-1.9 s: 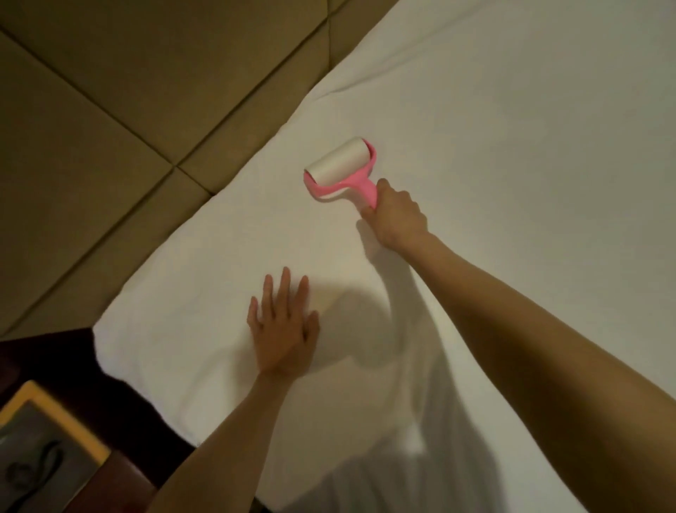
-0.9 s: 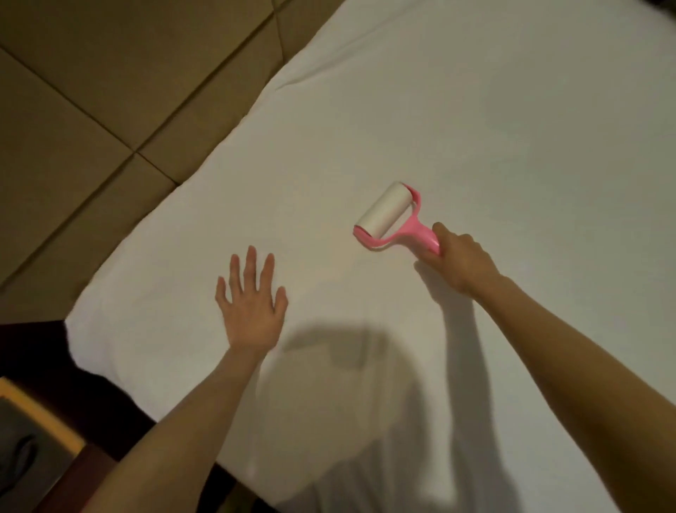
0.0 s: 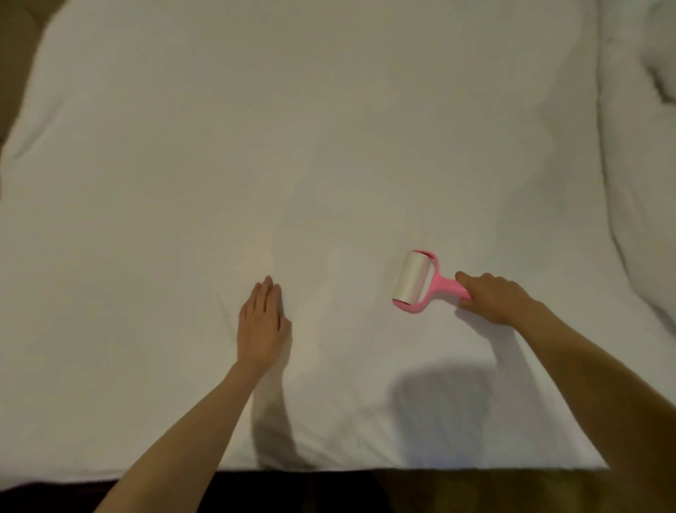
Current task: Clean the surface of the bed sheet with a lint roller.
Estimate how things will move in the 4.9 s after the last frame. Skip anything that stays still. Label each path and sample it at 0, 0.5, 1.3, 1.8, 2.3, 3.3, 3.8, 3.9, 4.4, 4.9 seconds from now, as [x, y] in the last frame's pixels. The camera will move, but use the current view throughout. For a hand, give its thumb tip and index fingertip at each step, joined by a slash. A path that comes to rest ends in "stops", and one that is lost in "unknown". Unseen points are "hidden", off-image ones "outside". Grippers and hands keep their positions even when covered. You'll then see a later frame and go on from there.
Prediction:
pink lint roller: [427, 283] [541, 335] [378, 315] [202, 301] [141, 302] [503, 323] [609, 345] [630, 351] outside [613, 272]
left hand: [282, 316]/[273, 289] [341, 319]/[344, 287] [214, 369]/[207, 348] [157, 416]/[117, 394] [157, 420]/[122, 397] [373, 348]/[355, 322] [448, 352]/[432, 320] [458, 352]/[442, 319] [477, 357]/[463, 325] [453, 302]/[441, 276]
right hand: [457, 300]/[462, 285] [580, 340]/[567, 327] [406, 317]/[402, 303] [229, 295]/[226, 278] [174, 294]/[166, 275] [538, 324]/[527, 307] [657, 351]/[637, 335] outside/[659, 342] outside [622, 290]/[627, 301]

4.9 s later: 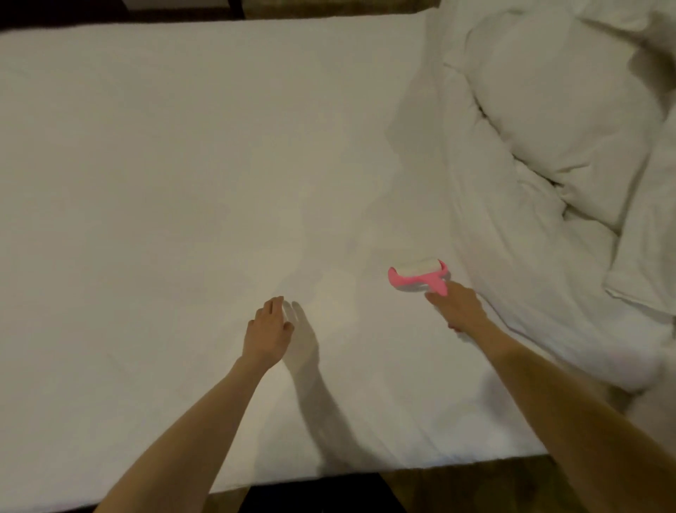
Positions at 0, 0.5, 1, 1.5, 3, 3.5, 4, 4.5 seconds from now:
pink lint roller: [424, 277] [388, 192] [356, 103] [336, 49] [371, 129] [397, 203] [413, 259] [323, 270]
left hand: [286, 322]/[280, 298] [274, 252]/[267, 229] [279, 174]/[268, 159] [276, 151]/[267, 136] [279, 182]/[273, 164] [278, 239]/[270, 219] [252, 290]/[249, 277] [204, 316]/[202, 309]
right hand: [430, 293]/[438, 303] [398, 206]/[403, 212] [367, 114]/[370, 119] [344, 63]/[349, 67] [381, 146]/[383, 150] [405, 223]/[411, 225] [420, 278]/[426, 277] [332, 293]/[340, 275]

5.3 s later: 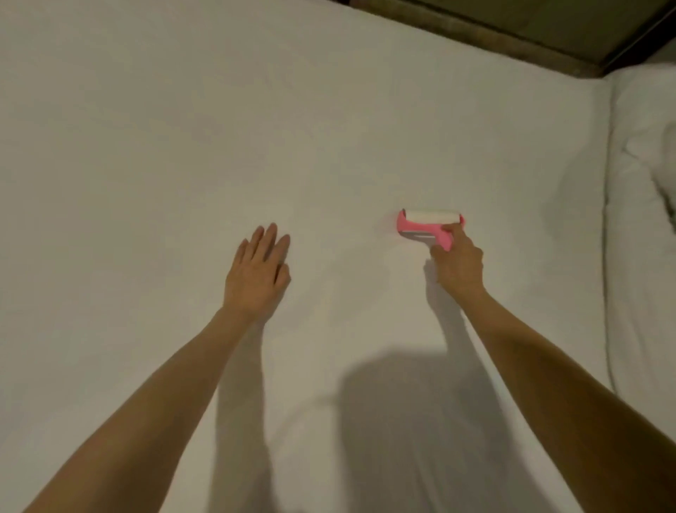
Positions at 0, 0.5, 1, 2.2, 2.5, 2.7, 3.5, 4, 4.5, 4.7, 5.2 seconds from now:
pink lint roller: [433, 226] [424, 128] [415, 47] [425, 152] [428, 215] [432, 255] [466, 432] [460, 433] [324, 330] [310, 281] [310, 147]
left hand: [283, 265]/[283, 238] [279, 233]/[278, 207] [277, 236]/[276, 206] [281, 228]/[277, 202] [285, 282]/[276, 250] [290, 321]/[283, 286] [294, 454]/[298, 408] [266, 430]/[270, 396] [176, 354]/[185, 326] [160, 296]/[163, 283] [172, 197]/[171, 181]
right hand: [439, 247]/[444, 227] [433, 141]/[435, 130] [427, 58]/[427, 50] [423, 175]/[432, 154] [426, 243]/[437, 215] [430, 289]/[441, 257] [475, 479]/[479, 426] [464, 473]/[469, 424] [328, 362]/[337, 328] [308, 311]/[322, 285] [310, 169]/[322, 154]

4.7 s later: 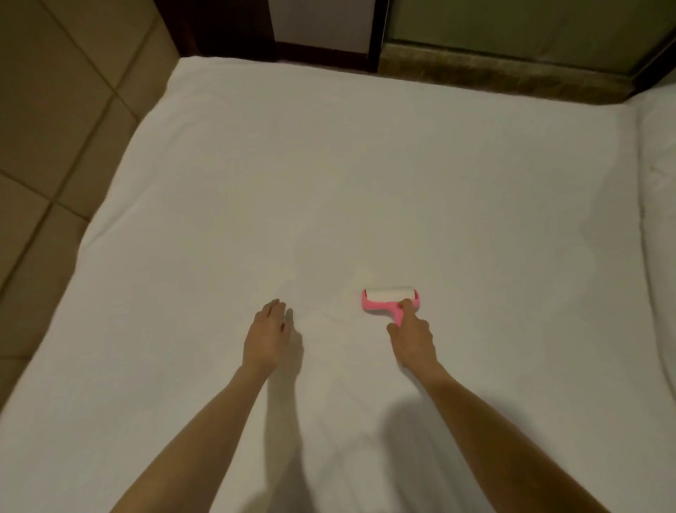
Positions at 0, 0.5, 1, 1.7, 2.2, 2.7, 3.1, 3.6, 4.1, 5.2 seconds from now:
pink lint roller: [392, 303] [378, 200] [369, 107] [367, 105] [373, 168] [381, 250] [389, 321] [392, 338] [299, 298] [260, 103]
left hand: [285, 318]/[282, 309] [281, 246]/[275, 233] [278, 231]/[269, 217] [278, 231]/[267, 217] [278, 229]/[268, 213] [279, 296]/[270, 273] [291, 337]/[288, 322] [265, 357]/[263, 336] [213, 322]/[214, 312] [217, 214]/[198, 198]
right hand: [394, 325]/[401, 305] [380, 217]/[387, 204] [377, 121]/[381, 111] [371, 123]/[377, 107] [374, 189]/[383, 168] [381, 276]/[392, 253] [394, 343]/[404, 317] [391, 359]/[398, 340] [305, 322]/[311, 294] [267, 106]/[272, 102]

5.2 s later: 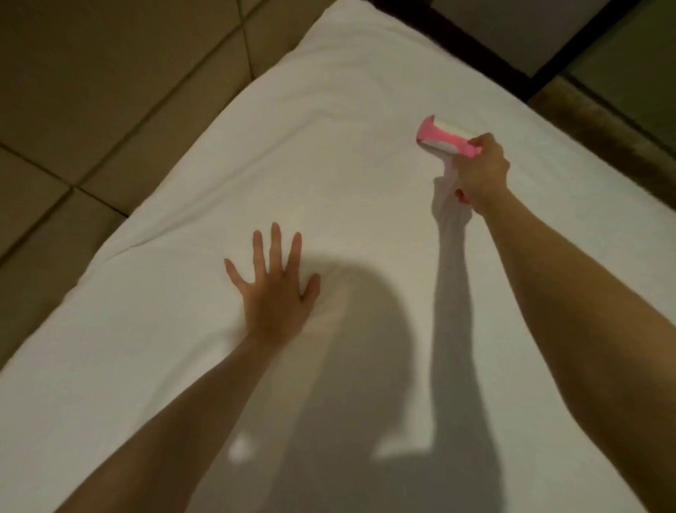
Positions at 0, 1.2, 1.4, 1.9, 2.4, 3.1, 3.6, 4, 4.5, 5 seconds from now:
pink lint roller: [451, 141] [456, 108] [455, 141] [449, 270] [433, 449] outside [467, 353] [500, 253] [528, 169] [539, 147]
left hand: [313, 277]/[294, 239] [309, 275]/[291, 240] [309, 274]/[292, 235] [304, 291]/[295, 252] [277, 426]/[291, 389] [250, 486]/[263, 446] [294, 374]/[291, 336] [298, 361]/[287, 324] [294, 358]/[282, 323] [292, 355]/[281, 321]
right hand: [463, 154]/[466, 147] [460, 135]/[470, 113] [458, 171]/[470, 146] [448, 303]/[467, 271] [431, 491]/[451, 449] outside [466, 384]/[481, 363] [502, 278]/[513, 263] [527, 194]/[538, 177] [530, 172]/[544, 153]

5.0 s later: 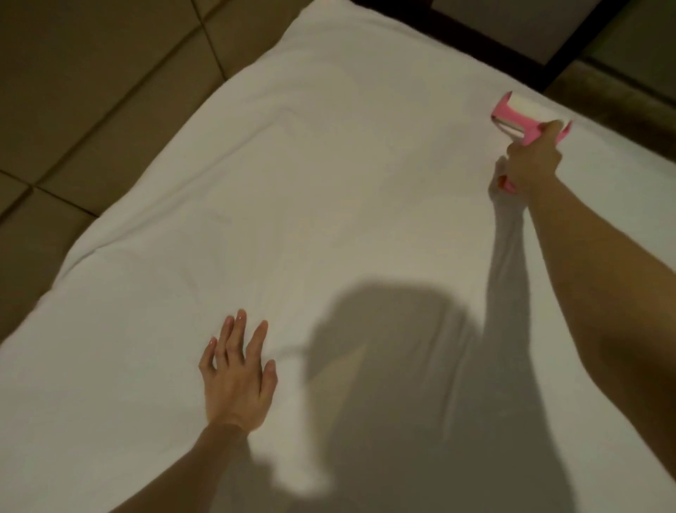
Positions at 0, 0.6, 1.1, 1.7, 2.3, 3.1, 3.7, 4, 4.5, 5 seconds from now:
pink lint roller: [530, 121] [514, 207] [485, 349] outside outside outside outside outside outside hidden
left hand: [265, 358]/[255, 323] [267, 358]/[257, 322] [265, 364]/[260, 324] outside outside outside outside outside outside unknown
right hand: [521, 150]/[539, 128] [503, 242]/[525, 213] [471, 396]/[499, 354] outside outside outside outside outside outside unknown

